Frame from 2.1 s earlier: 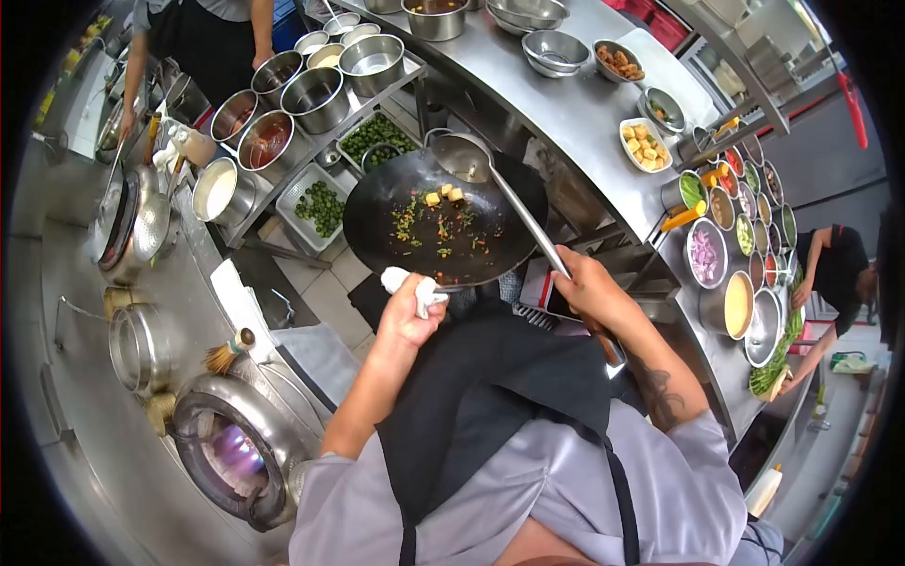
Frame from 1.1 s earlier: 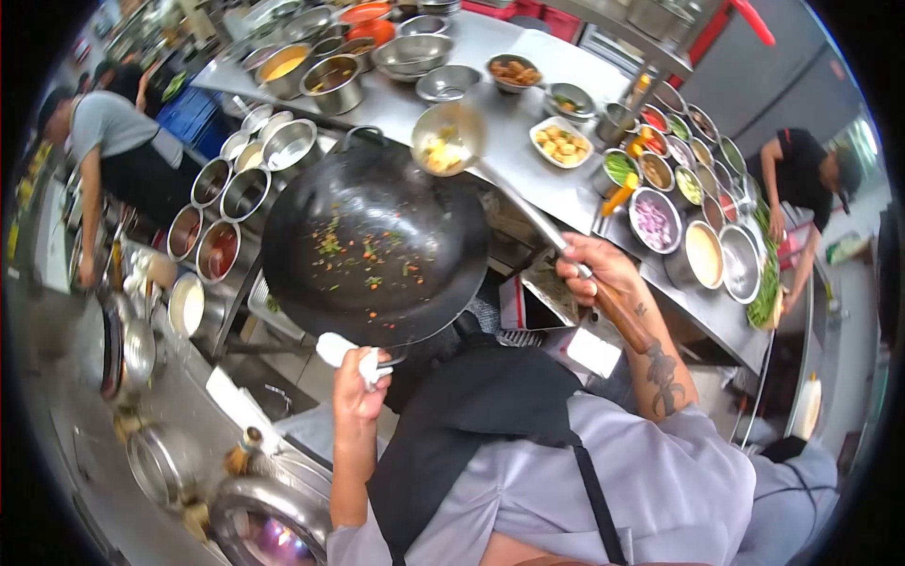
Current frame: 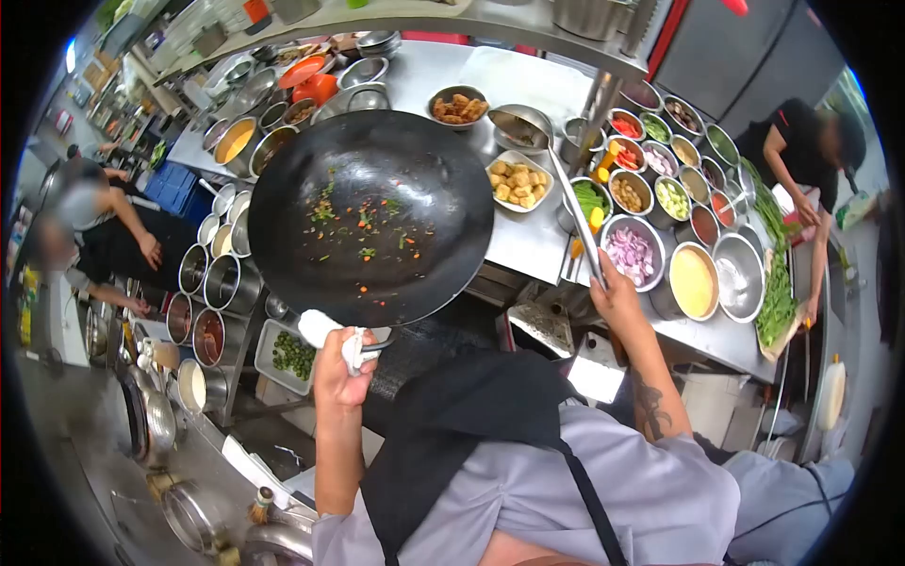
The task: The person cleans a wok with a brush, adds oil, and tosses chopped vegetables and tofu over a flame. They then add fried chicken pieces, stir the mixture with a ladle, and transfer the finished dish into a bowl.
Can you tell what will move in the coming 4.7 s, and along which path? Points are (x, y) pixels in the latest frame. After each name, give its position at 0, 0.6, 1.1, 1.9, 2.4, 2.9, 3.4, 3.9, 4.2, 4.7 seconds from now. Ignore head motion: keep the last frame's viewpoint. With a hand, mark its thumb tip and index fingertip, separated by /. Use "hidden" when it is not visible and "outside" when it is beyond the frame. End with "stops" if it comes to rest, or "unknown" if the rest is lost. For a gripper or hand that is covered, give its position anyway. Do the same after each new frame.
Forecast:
black wok: (371, 218) (373, 170) (367, 151) (369, 150) (374, 142) (374, 139) (370, 132) (385, 122) stops
long steel ladle with wooden handle: (568, 195) (468, 215) (477, 183) (511, 155) (543, 192) (477, 198) (503, 176) (526, 158) (554, 154) (585, 164)
white cloth: (337, 338) (342, 278) (338, 259) (336, 257) (351, 242) (351, 239) (348, 229) (360, 219) (367, 216) (364, 210)
left hand: (347, 329)/(354, 331) (357, 272)/(360, 273) (352, 252)/(357, 253) (351, 248)/(355, 249) (364, 236)/(368, 238) (365, 233)/(370, 234) (364, 222)/(368, 223) (375, 211)/(380, 211) (382, 207)/(386, 209) (381, 202)/(382, 202)
right hand: (595, 283)/(601, 252) (566, 260)/(540, 229) (565, 235)/(541, 203) (605, 197)/(577, 167) (623, 238)/(598, 209) (561, 247)/(542, 213) (581, 234)/(562, 199) (604, 220)/(580, 182) (635, 221)/(615, 184) (665, 233)/(644, 193)

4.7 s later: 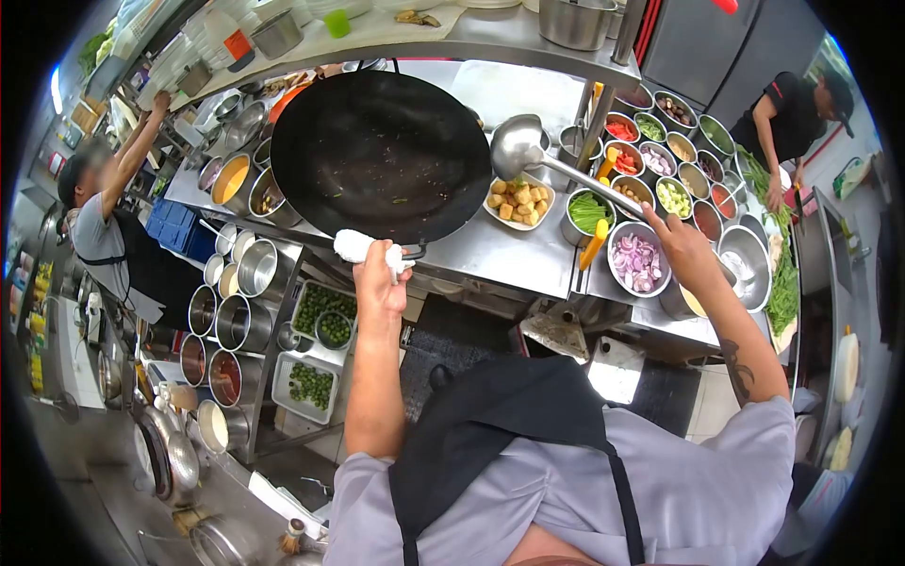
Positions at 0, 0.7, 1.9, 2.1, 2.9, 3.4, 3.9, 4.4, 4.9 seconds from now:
black wok: (382, 157) (378, 165) (356, 184) (342, 205) (264, 540) outside stops
long steel ladle with wooden handle: (587, 181) (549, 171) (556, 207) (597, 181) (346, 394) (269, 498) (272, 514) (268, 511) (277, 511)
white cloth: (371, 250) (366, 264) (344, 289) (328, 313) outside outside outside (322, 487) (319, 458)
left hand: (386, 241)/(387, 241) (381, 254)/(383, 255) (362, 281)/(363, 281) (342, 305)/(342, 305) outside outside outside (325, 484)/(321, 487) (323, 457)/(314, 457)
right hand: (671, 243)/(647, 206) (637, 219)/(613, 189) (642, 250)/(620, 226) (684, 241)/(665, 210) (415, 390)/(399, 381) (291, 486)/(283, 483) (283, 494)/(272, 497) (278, 491)/(267, 490) (311, 401)/(300, 392)

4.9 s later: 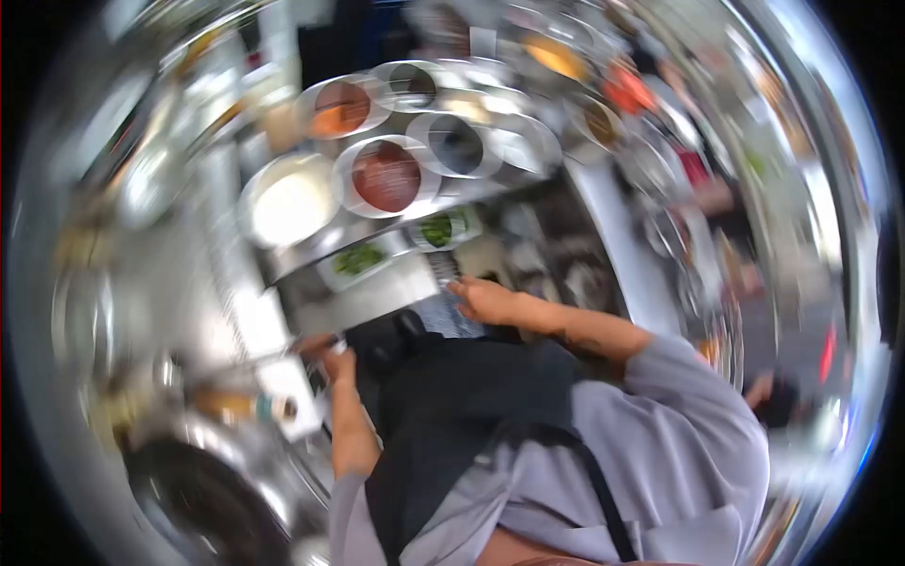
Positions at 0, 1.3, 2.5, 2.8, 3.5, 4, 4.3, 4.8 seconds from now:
white cloth: (338, 345) (388, 372) (397, 389) (400, 455) outside outside outside (333, 536)
small steel bowl: hidden (695, 286) (629, 250) (387, 294) outside (178, 505) (167, 508) (425, 212)
chopped vegetables: hidden (679, 292) (601, 242) (373, 286) outside (219, 513) stops
left hand: (345, 348)/(331, 338) (373, 359)/(360, 359) (415, 393)/(396, 381) (417, 453)/(384, 447) outside outside outside (349, 538)/(315, 517)
right hand: (463, 308)/(453, 287) (692, 301)/(682, 309) (636, 272)/(633, 275) (431, 304)/(429, 308) unknown

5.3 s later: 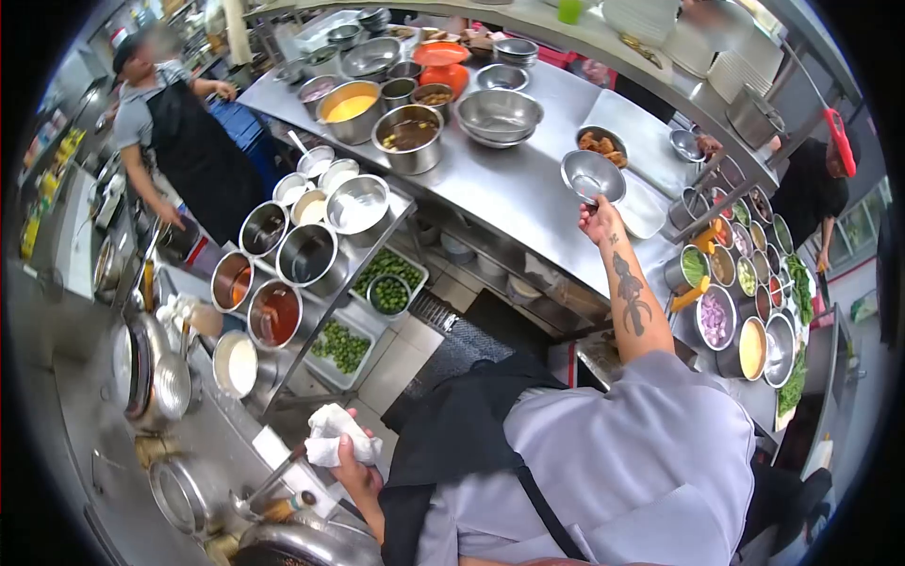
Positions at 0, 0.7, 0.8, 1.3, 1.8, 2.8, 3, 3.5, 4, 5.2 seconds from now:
black wok: (290, 556) (290, 556) (290, 556) (290, 556) (290, 556) (290, 556) (290, 556) (290, 556) (290, 556) outside
long steel ladle with wooden handle: (266, 484) (266, 484) (266, 484) (266, 484) (266, 484) (266, 484) (266, 484) (266, 484) (266, 484) outside
white cloth: (339, 434) (405, 341) (408, 340) (400, 380) (361, 541) outside outside (338, 477) (364, 543) outside
small steel bowl: (593, 177) (565, 115) (565, 115) (565, 115) hidden hidden hidden hidden hidden hidden
steel bowl for fried chicken: (602, 146) (602, 146) (606, 149) (568, 166) (304, 410) (208, 490) (285, 323) (574, 175) hidden hidden
fried chicken pieces: (602, 147) (602, 147) (605, 150) (570, 170) (312, 397) outside stops
left hand: (347, 438)/(332, 418) (420, 337)/(397, 323) (422, 337)/(398, 325) (411, 374)/(388, 364) (369, 534)/(351, 526) outside outside/(340, 563) (344, 472)/(329, 463) (355, 556)/(345, 532) outside
right hand: (591, 195)/(584, 200) (600, 169)/(592, 173) (597, 165)/(590, 168) (582, 189)/(577, 192) (333, 395)/(341, 400) (231, 481)/(233, 482) (319, 340)/(316, 341) (555, 189)/(550, 198) (323, 428)/(309, 431) outside/(299, 562)

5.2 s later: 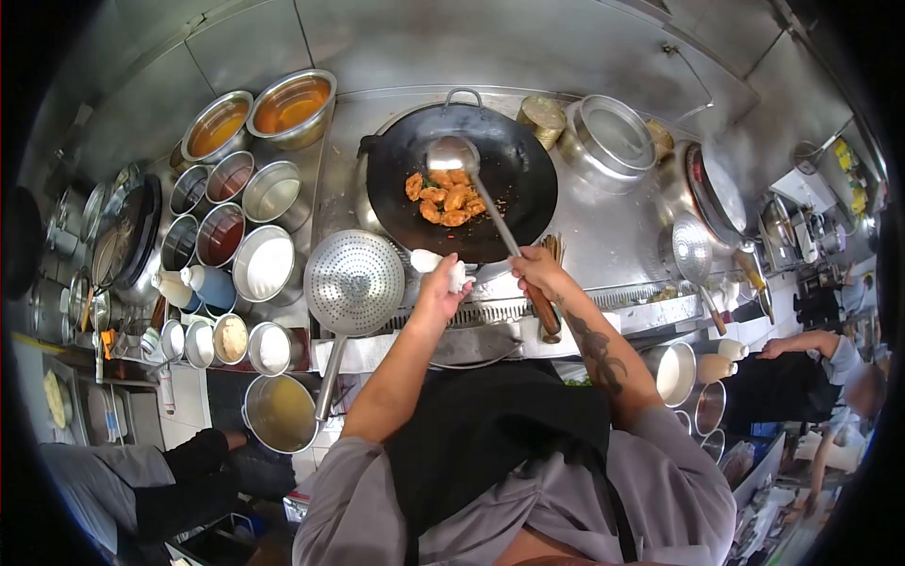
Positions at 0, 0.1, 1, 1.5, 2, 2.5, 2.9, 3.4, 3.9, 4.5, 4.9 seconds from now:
black wok: (461, 184) (461, 184) (468, 221) (476, 230) (477, 216) (473, 223) (472, 215) (470, 236) (470, 216) (462, 188) (461, 208)
long steel ladle with wooden handle: (496, 224) (485, 230) (544, 235) (554, 274) (556, 248) (540, 257) (540, 256) (533, 238) (540, 234) (585, 239) (538, 257)
white cloth: (441, 267) (441, 268) (465, 305) (486, 322) (480, 308) (470, 303) (454, 301) (464, 352) (463, 323) (445, 266) (449, 285)
fried chicken pieces: (447, 198) (440, 199) (470, 224) (471, 202) (472, 181) (466, 208) (479, 185) (470, 162) (467, 176) (455, 187) (452, 205)
left hand: (455, 256)/(454, 258) (452, 254)/(452, 258) (476, 285)/(480, 288) (497, 296)/(502, 298) (487, 301)/(497, 305) (480, 291)/(489, 297) (465, 293)/(473, 298) (472, 325)/(478, 332) (471, 309)/(476, 312) (462, 257)/(463, 259) (468, 275)/(470, 277)
right hand: (514, 261)/(516, 268) (512, 270)/(513, 276) (604, 286)/(595, 258) (634, 311)/(619, 291) (634, 285)/(621, 265) (609, 297)/(598, 283) (618, 305)/(607, 281) (602, 289)/(596, 266) (602, 283)/(592, 264) (645, 285)/(639, 260) (612, 302)/(601, 277)

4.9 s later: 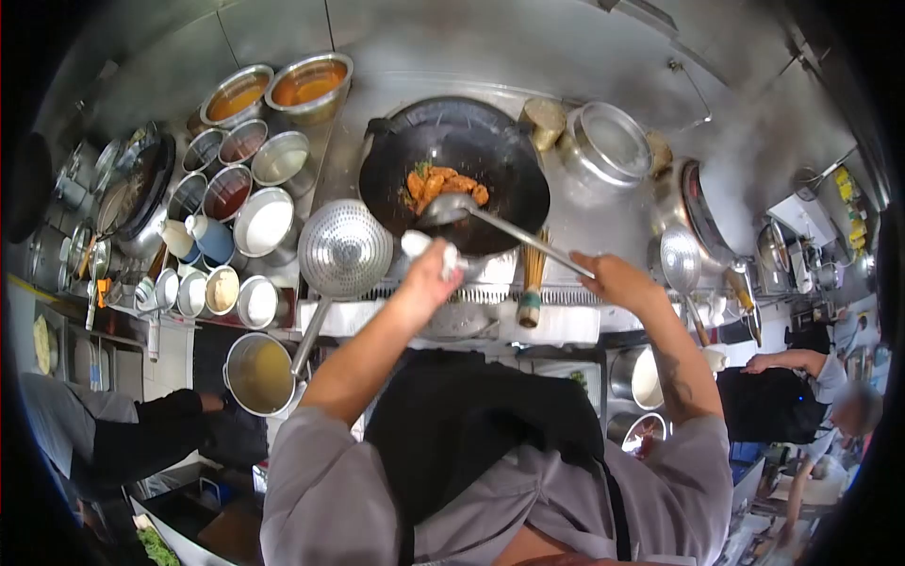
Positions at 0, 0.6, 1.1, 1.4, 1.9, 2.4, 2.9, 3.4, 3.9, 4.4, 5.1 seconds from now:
black wok: (454, 190) (463, 202) (468, 201) (467, 204) (465, 207) (463, 208) (477, 220) (483, 229) (543, 309) (560, 508) outside
long steel ladle with wooden handle: (518, 233) (518, 240) (524, 228) (520, 227) (524, 237) (547, 218) (507, 270) (523, 291) (576, 393) outside outside
white cloth: (431, 250) (434, 260) (437, 261) (432, 268) (434, 261) (421, 270) (427, 281) (415, 302) (432, 358) (436, 498) outside
fried chicken pieces: (445, 185) (462, 180) (465, 185) (475, 163) (461, 194) (462, 190) (468, 197) (473, 204) (593, 280) (610, 550) outside
left hand: (450, 243)/(452, 245) (447, 250)/(452, 257) (449, 255)/(456, 261) (442, 265)/(449, 274) (450, 256)/(454, 260) (437, 259)/(438, 262) (444, 279)/(445, 283) (431, 299)/(431, 304) (450, 361)/(450, 364) (452, 502)/(447, 510) outside
right hand: (584, 279)/(576, 255) (586, 283)/(577, 257) (572, 271)/(567, 254) (579, 273)/(573, 252) (582, 276)/(573, 257) (584, 289)/(589, 263) (526, 300)/(518, 303) (554, 327)/(529, 318) (569, 447)/(564, 427) outside outside

